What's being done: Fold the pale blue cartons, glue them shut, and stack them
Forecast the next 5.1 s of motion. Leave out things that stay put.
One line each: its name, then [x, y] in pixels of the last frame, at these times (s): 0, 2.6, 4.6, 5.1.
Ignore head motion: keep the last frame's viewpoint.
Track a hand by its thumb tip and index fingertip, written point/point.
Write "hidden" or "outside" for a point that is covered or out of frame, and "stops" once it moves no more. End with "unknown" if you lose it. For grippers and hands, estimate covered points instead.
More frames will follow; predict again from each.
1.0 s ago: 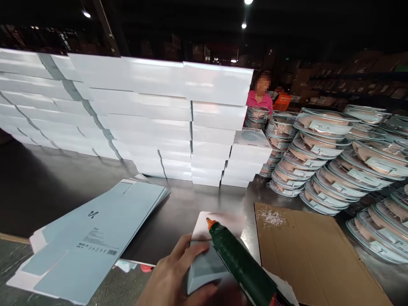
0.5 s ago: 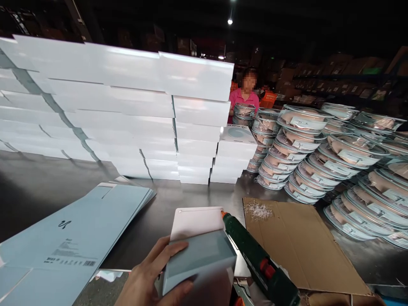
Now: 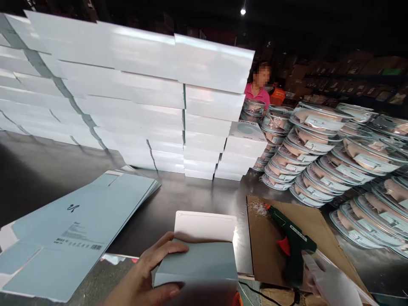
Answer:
green hot glue gun: [292, 241] [319, 251] [248, 230] [290, 238]
pale blue carton: [199, 262] [215, 238] [231, 215] [227, 222]
left hand: [174, 282]/[180, 248] [195, 254]/[193, 207] [224, 232]/[229, 209] [217, 230]/[220, 208]
right hand: [294, 239]/[289, 241] [268, 238]/[271, 212] [243, 242]/[243, 249] [278, 247]/[273, 250]

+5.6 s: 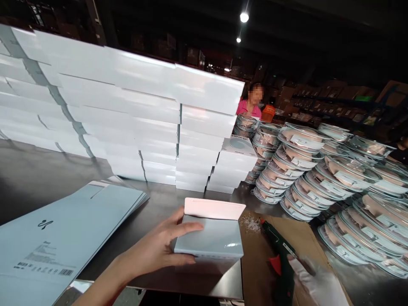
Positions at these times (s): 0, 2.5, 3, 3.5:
green hot glue gun: [280, 253] [272, 257] stops
pale blue carton: [210, 242] [248, 142] stops
pale blue carton: [54, 242] [55, 244] [140, 273] [194, 259]
left hand: [191, 260]/[204, 229] [62, 210]/[38, 220] [106, 262]/[108, 256] [172, 276]/[185, 238]
right hand: [284, 255]/[283, 247] [251, 154]/[257, 140] [203, 252]/[205, 226] [227, 250]/[229, 217]

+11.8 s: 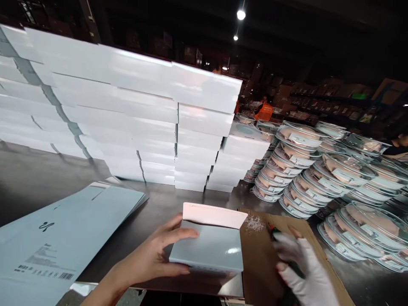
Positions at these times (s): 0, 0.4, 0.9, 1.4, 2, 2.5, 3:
pale blue carton: [209, 248] [207, 250] [201, 248] [229, 188] [258, 127] stops
pale blue carton: [54, 242] [54, 242] [54, 242] [54, 242] [46, 247] [165, 278] [196, 242]
left hand: [188, 269]/[199, 236] [185, 264]/[184, 240] [171, 233]/[177, 224] [114, 220]/[117, 211] [59, 201]/[35, 209] unknown
right hand: [279, 267]/[286, 236] [229, 277]/[228, 246] [249, 265]/[262, 225] unknown

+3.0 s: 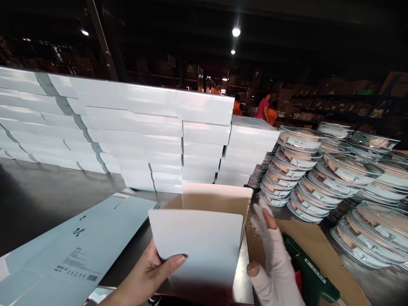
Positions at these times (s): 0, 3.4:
pale blue carton: [201, 242] [212, 294]
left hand: [179, 244]/[186, 225] [193, 293]/[192, 268]
right hand: [246, 258]/[264, 213] outside/[226, 277]

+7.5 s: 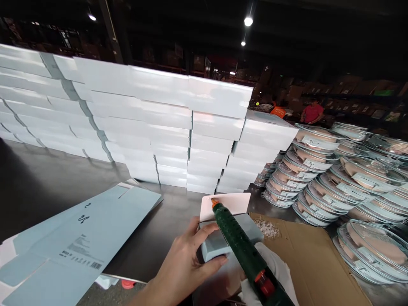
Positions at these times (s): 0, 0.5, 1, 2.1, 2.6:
green hot glue gun: hidden [290, 264] [300, 266] [313, 273] [313, 273]
pale blue carton: [226, 238] [221, 242] [217, 240] [223, 248] [318, 85]
left hand: [220, 255]/[223, 229] [208, 251]/[211, 227] [199, 256]/[207, 230] [186, 232]/[191, 220] [133, 210]/[132, 203]

